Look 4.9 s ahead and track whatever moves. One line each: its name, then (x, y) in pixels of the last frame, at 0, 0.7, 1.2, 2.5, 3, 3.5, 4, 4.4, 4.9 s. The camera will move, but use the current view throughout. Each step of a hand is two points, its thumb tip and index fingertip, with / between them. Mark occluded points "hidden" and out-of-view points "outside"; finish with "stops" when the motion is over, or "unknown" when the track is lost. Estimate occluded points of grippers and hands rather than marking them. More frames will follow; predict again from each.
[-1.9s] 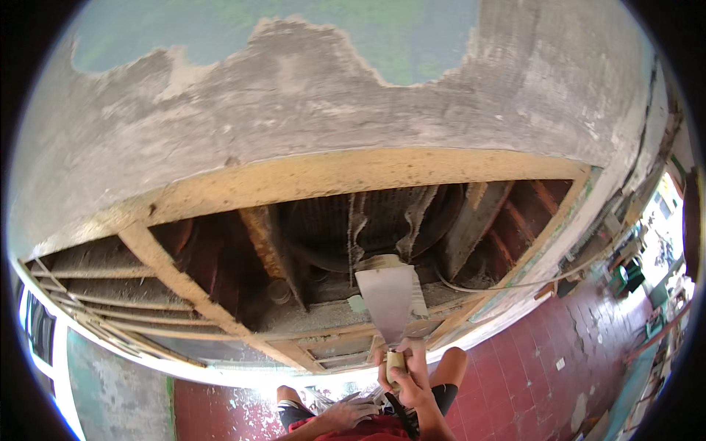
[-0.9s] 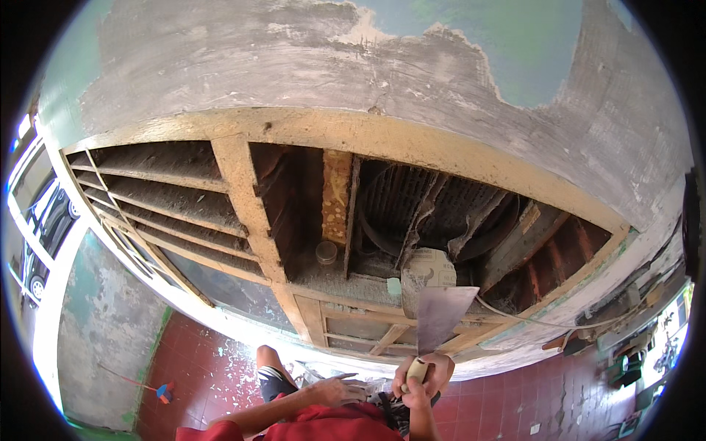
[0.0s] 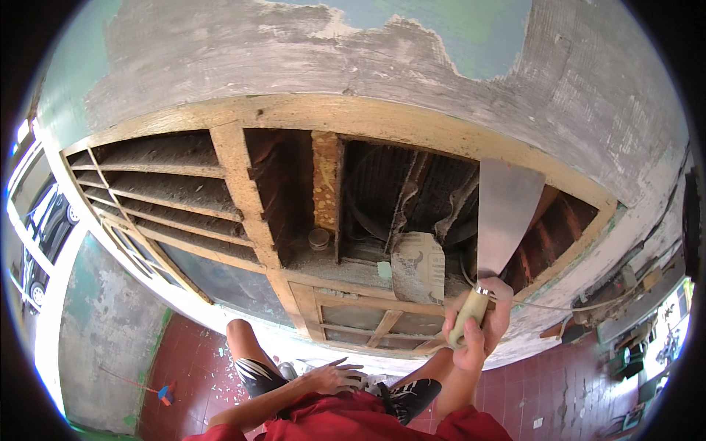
putty knife with pale wooden handle: (493, 256) (488, 217) (493, 225) (495, 229) (498, 222) (502, 226) (496, 231) (502, 228) (504, 228)
left hand: (351, 392)/(361, 386) (383, 331)/(394, 316) (483, 183)/(519, 152) (501, 162)/(522, 126) (505, 152)/(528, 115) (509, 158)/(532, 121) (506, 164)/(526, 128) (511, 162)/(532, 122) (513, 157)/(536, 120)
right hand: (470, 319)/(478, 280) (466, 284)/(475, 235) (476, 289)/(477, 235) (443, 301)/(471, 302) (438, 296)/(468, 303) (441, 299)/(470, 307) (438, 300)/(464, 307) (444, 300)/(470, 308) (445, 293)/(471, 304)

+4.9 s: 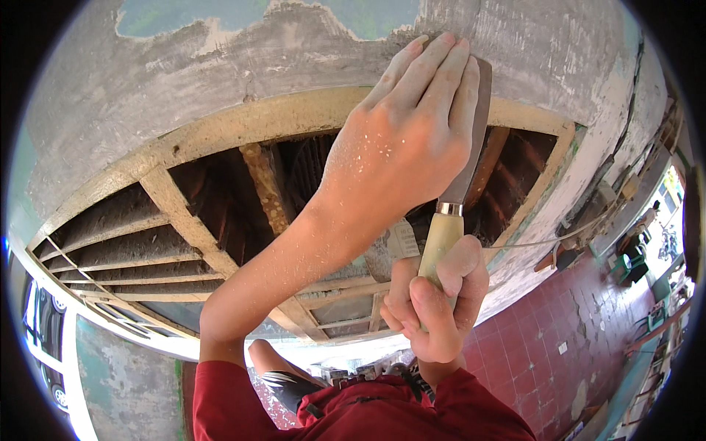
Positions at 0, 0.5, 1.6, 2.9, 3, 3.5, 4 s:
putty knife with pale wooden handle: (457, 187) (461, 179) (479, 164) (488, 164) (494, 148) (489, 164) (500, 136)
left hand: (448, 108)/(462, 63) (451, 108)/(466, 61) (464, 87)/(476, 39) (470, 89)/(481, 42) (470, 77)/(484, 32) (471, 96)/(479, 44) unknown
right hand: (414, 274)/(445, 277) (422, 273)/(451, 277) (446, 262)/(474, 265) (459, 259)/(484, 260) (463, 252)/(489, 253) (468, 259)/(491, 262) (474, 243)/(500, 251)

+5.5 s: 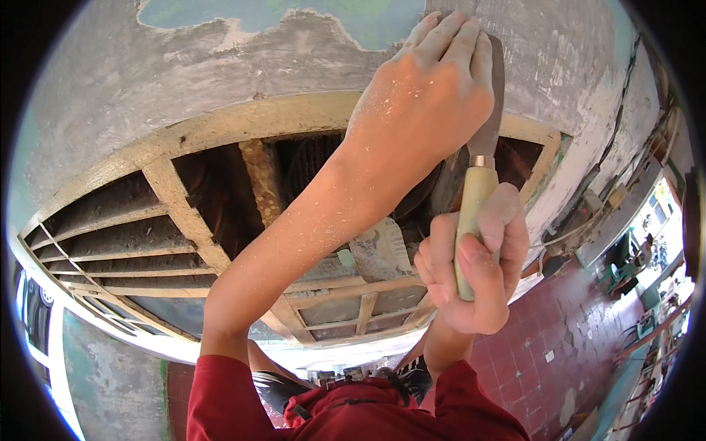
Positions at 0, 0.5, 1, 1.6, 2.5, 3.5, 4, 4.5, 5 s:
putty knife with pale wooden handle: (483, 143) (487, 139) (485, 123) (491, 110) (491, 109) (496, 104) (492, 100) (501, 83) (498, 92)
left hand: (461, 83)/(472, 42) (464, 73)/(478, 33) (456, 67)/(481, 26) (460, 55)/(479, 15) (455, 46)/(487, 8) (470, 51)/(479, 10) (474, 50)/outside (472, 38)/outside (463, 42)/(482, 3)
right hand: (465, 231)/(484, 246) (472, 231)/(491, 232) (469, 212)/(487, 216) (480, 202)/(491, 219) (477, 196)/(488, 213) (483, 179)/(495, 198) (476, 178)/(488, 196) (484, 161)/(497, 183) (482, 172)/(496, 190)

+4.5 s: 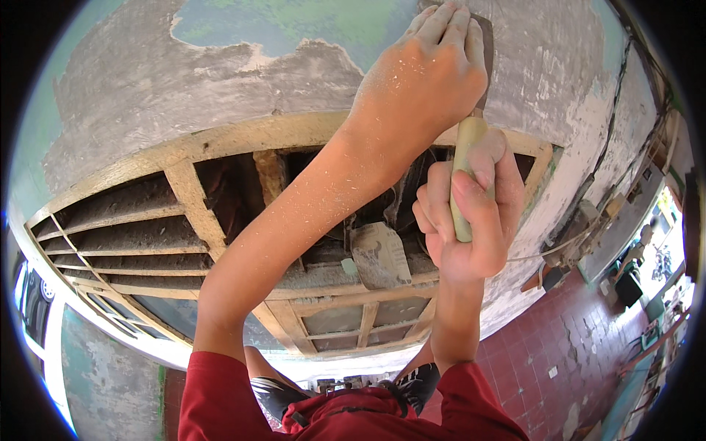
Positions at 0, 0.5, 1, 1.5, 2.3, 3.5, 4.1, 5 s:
putty knife with pale wooden handle: (479, 103) (477, 110) (483, 87) (480, 71) (486, 48) (431, 195) (438, 190) (443, 181)
left hand: (457, 65)/(467, 17) (451, 68)/(467, 31) (455, 49)/(464, 16) (454, 35)/(464, 4) (460, 14)/outside (422, 148)/(436, 106) (429, 142)/(442, 103) (434, 134)/(448, 96)
right hand: (462, 169)/(475, 188) (461, 178)/(475, 193) (472, 154)/(487, 172) (463, 136)/(482, 147) (475, 105)/(492, 117) (404, 270)/(422, 268) (409, 263)/(421, 270) (413, 261)/(434, 259)

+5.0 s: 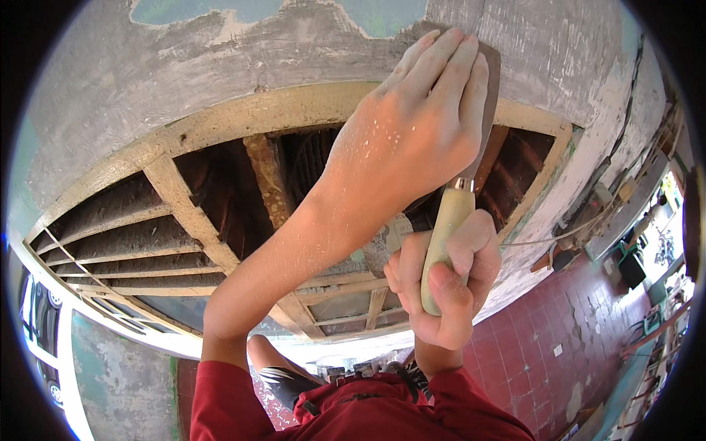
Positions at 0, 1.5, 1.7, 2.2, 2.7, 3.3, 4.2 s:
putty knife with pale wooden handle: (468, 168) (480, 153) (475, 163) (481, 149) (478, 158) (485, 143) (489, 138)
left hand: (452, 108)/(469, 64) (454, 94)/(481, 51) (453, 104)/(468, 61) (461, 95)/(473, 49) (456, 94)/(484, 54) (460, 77)/(485, 44) (460, 74)/(489, 38)
right hand: (433, 266)/(457, 262) (454, 249)/(466, 253) (457, 252)/(465, 258) (463, 249)/(469, 249) (458, 254)/(469, 252) (470, 245)/(482, 240) (471, 239)/(488, 232)

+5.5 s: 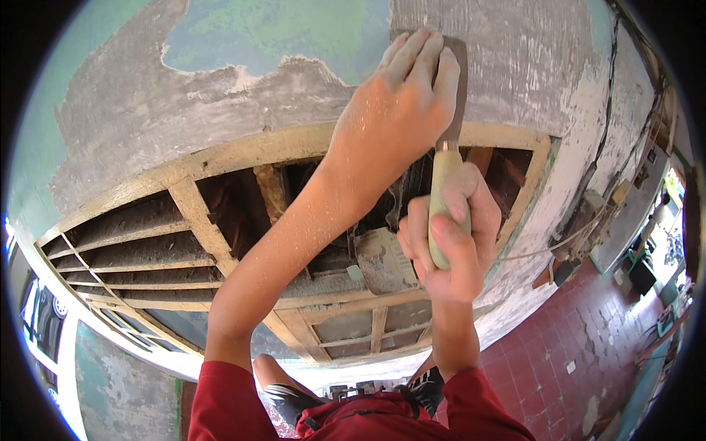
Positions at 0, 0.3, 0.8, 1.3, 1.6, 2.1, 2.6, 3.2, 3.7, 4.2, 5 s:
putty knife with pale wooden handle: (450, 131) (454, 111) (455, 115) (459, 69) (443, 170) (429, 195) (426, 181) (431, 170) (429, 181) (431, 177) (439, 169)
left hand: (429, 90)/(438, 61) (429, 71)/(439, 41) (437, 73)/(443, 32) (433, 32)/outside (430, 127)/(436, 88) (421, 141)/(425, 107) (420, 132)/(425, 100) (420, 125)/(428, 90) (417, 128)/(429, 94) (416, 132)/(436, 96) (425, 124)/(431, 91)
right hand: (440, 210)/(449, 221) (445, 190)/(453, 203) (448, 192)/(459, 205) (454, 148)/(464, 158) (431, 250)/(439, 252) (418, 270)/(427, 269) (397, 266)/(420, 257) (402, 256)/(422, 249) (412, 262)/(428, 255) (418, 262)/(431, 255) (420, 258)/(439, 251)

